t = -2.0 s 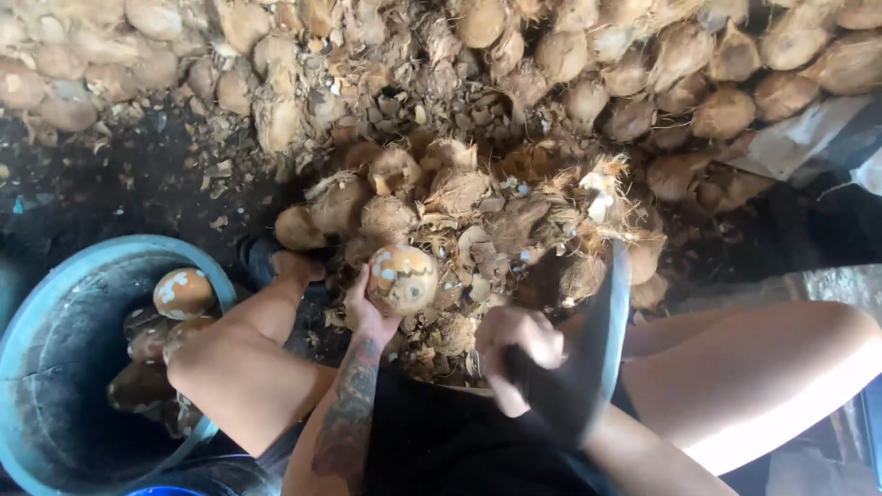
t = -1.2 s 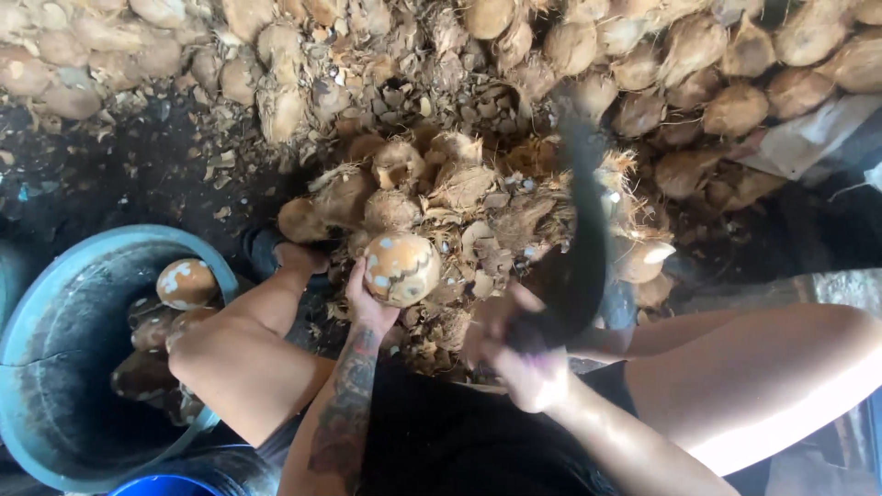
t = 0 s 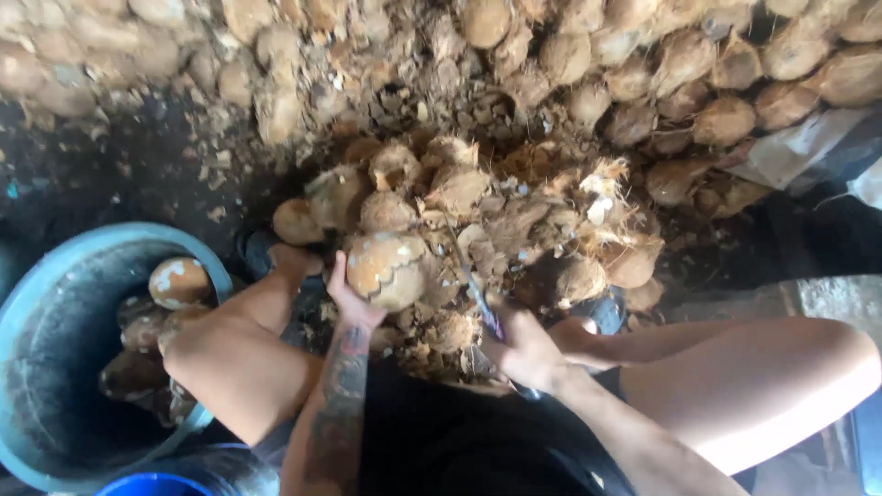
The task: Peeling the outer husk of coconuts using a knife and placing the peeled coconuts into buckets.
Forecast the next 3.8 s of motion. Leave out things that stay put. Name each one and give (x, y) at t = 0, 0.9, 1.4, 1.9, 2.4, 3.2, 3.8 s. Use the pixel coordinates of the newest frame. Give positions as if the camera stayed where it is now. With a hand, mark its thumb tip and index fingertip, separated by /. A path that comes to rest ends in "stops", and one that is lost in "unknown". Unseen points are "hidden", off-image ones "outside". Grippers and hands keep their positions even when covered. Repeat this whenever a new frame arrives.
round brown coconut with white patches: (387, 270) (398, 271) (413, 279) (406, 262) (414, 271) (396, 257) (393, 257)
curved machete knife: (475, 292) (520, 356) (438, 317) (525, 253) (465, 292) (429, 297) (688, 249)
left hand: (344, 253)/(372, 244) (368, 246)/(393, 244) (400, 248)/(398, 246) (372, 244)/(391, 247) (395, 253)/(406, 254) (369, 246)/(385, 243) (348, 245)/(377, 236)
right hand: (492, 356)/(496, 361) (472, 419)/(497, 404) (485, 354)/(483, 336) (496, 333)/(489, 325) (465, 352)/(460, 345) (441, 364)/(439, 363) (492, 323)/(503, 314)

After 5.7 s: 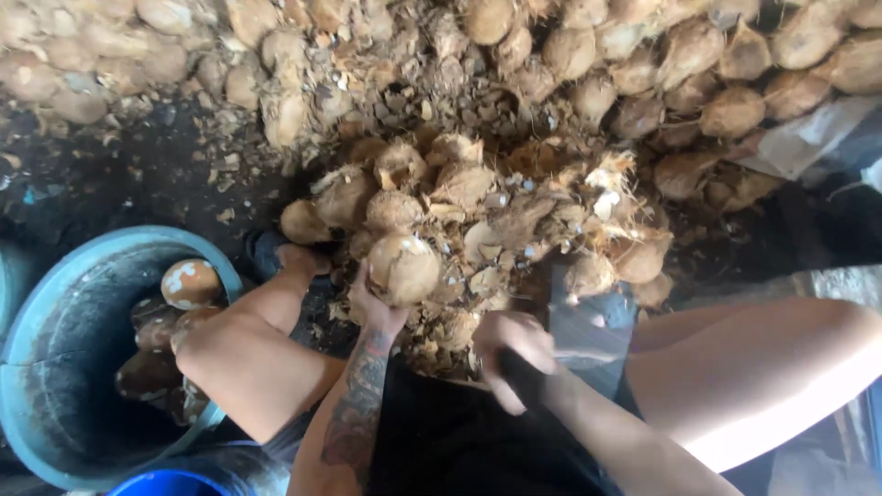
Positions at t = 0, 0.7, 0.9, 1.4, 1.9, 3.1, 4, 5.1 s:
curved machete knife: (586, 338) (482, 269) (585, 355) (574, 296) (485, 268) (514, 319) (626, 342) (516, 304)
left hand: (362, 258)/(388, 246) (354, 253)/(382, 235) (356, 247)/(386, 239) (357, 246)/(382, 235) (333, 250)/(377, 229) (346, 267)/(380, 254) (380, 254)/(399, 251) (367, 250)/(389, 247)
right hand: (486, 344)/(494, 362) (470, 369)/(485, 355) (479, 356)/(491, 342) (481, 346)/(486, 327) (487, 337)/(488, 338) (505, 343)/(504, 347) (511, 279)/(512, 310) (486, 352)/(497, 363)

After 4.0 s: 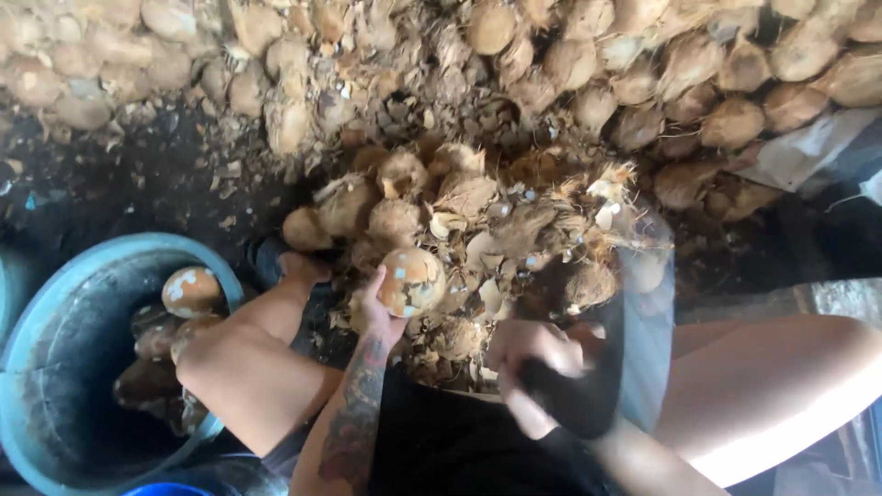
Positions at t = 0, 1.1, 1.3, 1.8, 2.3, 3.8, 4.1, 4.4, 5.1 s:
round brown coconut with white patches: (411, 281) (410, 279) (410, 279) (404, 283) (405, 283) (410, 261) (405, 286) (408, 285) (407, 273)
curved machete knife: (631, 351) (522, 314) (488, 336) (637, 391) (599, 339) (478, 280) (619, 316) (493, 347) (458, 304)
left hand: (382, 265)/(400, 262) (369, 262)/(391, 258) (373, 270)/(399, 254) (363, 269)/(391, 263) (364, 266)/(391, 260) (366, 259)/(403, 241) (363, 264)/(394, 259) (360, 264)/(388, 258) (362, 266)/(390, 250)
right hand: (515, 290)/(516, 320) (493, 363)/(504, 373) (490, 373)/(498, 370) (502, 369)/(505, 377) (529, 329)/(525, 330) (460, 353)/(476, 355) (490, 368)/(510, 378) (484, 360)/(485, 365) (480, 367)/(482, 370)

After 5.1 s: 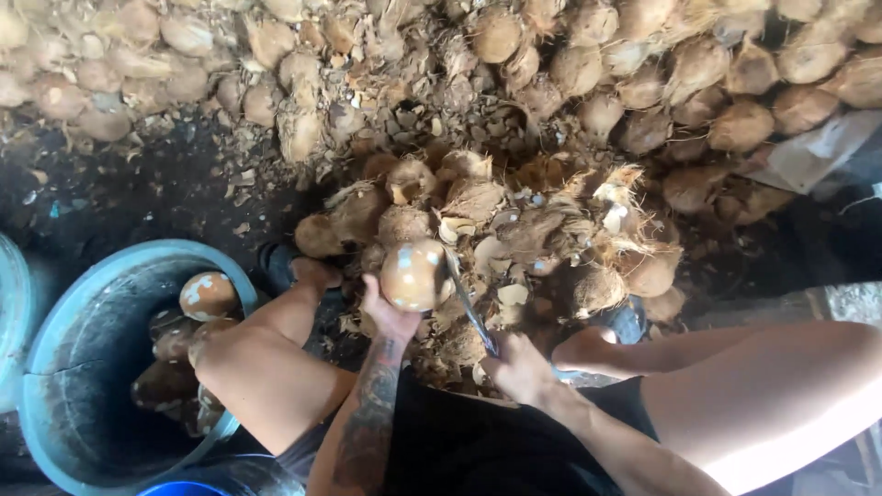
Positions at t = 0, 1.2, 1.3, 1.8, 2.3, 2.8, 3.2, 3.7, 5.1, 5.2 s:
round brown coconut with white patches: (416, 276) (430, 297) (431, 298) (430, 299) (429, 298) (426, 300) (422, 296) (419, 296) (416, 303) (421, 308)
curved machete knife: (467, 306) (479, 301) (478, 328) (473, 340) (481, 343) (481, 321) (529, 326) (516, 309) (466, 313) (491, 312)
left hand: (372, 269)/(400, 253) (419, 268)/(425, 272) (418, 263)/(425, 270) (410, 268)/(418, 279) (409, 275)/(417, 276) (404, 273)/(416, 271) (385, 269)/(410, 268) (378, 272)/(395, 269) (388, 271)/(408, 270) (396, 270)/(417, 268)
right hand: (489, 369)/(492, 372) (518, 372)/(520, 362) (502, 377)/(510, 368) (505, 381)/(511, 374) (504, 372)/(507, 366) (516, 369)/(514, 365) (502, 387)/(515, 398) (499, 377)/(501, 380) (508, 371)/(511, 363) (522, 374)/(522, 367)

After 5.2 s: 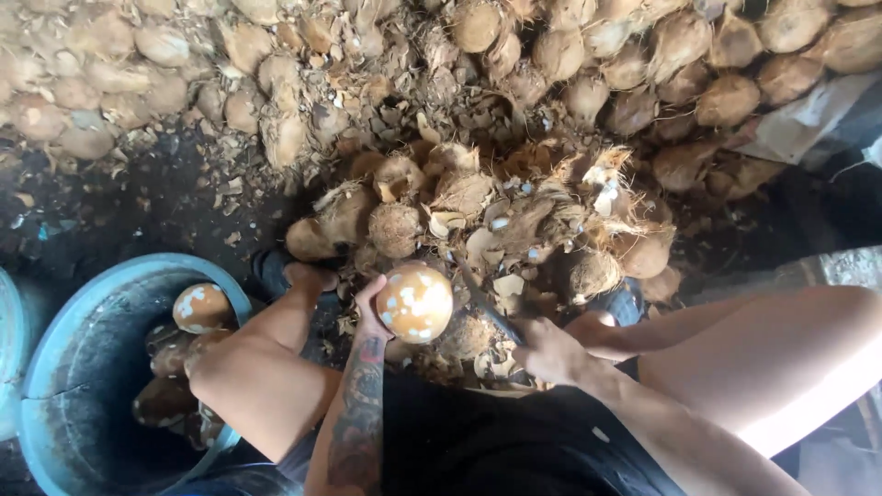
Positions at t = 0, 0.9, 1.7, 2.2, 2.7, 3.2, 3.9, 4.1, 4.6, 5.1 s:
round brown coconut with white patches: (415, 303) (418, 276) (419, 285) (411, 285) (427, 286) (427, 298) stops
curved machete knife: (485, 303) (544, 201) (465, 329) (452, 301) (444, 329) (471, 267) (513, 234) (446, 295) (474, 274) (436, 299)
left hand: (387, 266)/(409, 263) (371, 262)/(414, 254) (375, 267)/(406, 261) (365, 271)/(399, 261) (386, 265)/(421, 261) (385, 277)/(420, 270) (377, 289)/(409, 274) (382, 282)/(416, 268) (390, 280)/(418, 271) (390, 282)/(416, 270)
right hand: (519, 363)/(519, 356) (523, 263)/(535, 256) (485, 344)/(486, 335) (486, 324)/(483, 319) (482, 334)/(481, 317) (481, 308)/(488, 297) (510, 286)/(511, 280) (496, 325)/(484, 301) (500, 301)/(497, 291) (489, 325)/(477, 306)

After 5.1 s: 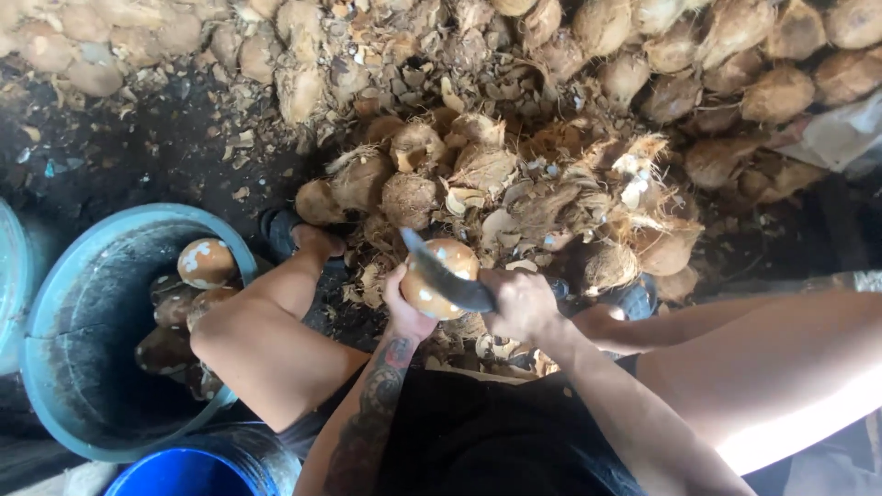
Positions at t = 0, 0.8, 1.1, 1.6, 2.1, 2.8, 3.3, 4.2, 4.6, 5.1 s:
round brown coconut with white patches: (440, 278) (451, 278) (427, 276) (449, 273) (453, 283) (462, 289) (452, 274) (461, 286) stops
curved machete knife: (446, 281) (463, 276) (563, 220) (456, 299) (487, 265) (492, 260) (470, 263) (472, 273) (475, 275) (488, 255)
left hand: (401, 260)/(428, 250) (411, 262)/(433, 246) (364, 264)/(382, 266) (428, 275)/(430, 261) (450, 288)/(449, 242) (461, 297)/(466, 249) (433, 266)/(446, 243) (465, 313)/(460, 245) (483, 316)/(458, 251) (480, 322)/(451, 254)
right hand: (499, 312)/(488, 292) (511, 302)/(507, 286) (555, 260)/(555, 262) (508, 318)/(503, 302) (514, 308)/(513, 304) (510, 306)/(519, 310) (489, 302)/(493, 279) (498, 306)/(517, 307) (473, 318)/(507, 315) (498, 288)/(516, 305)

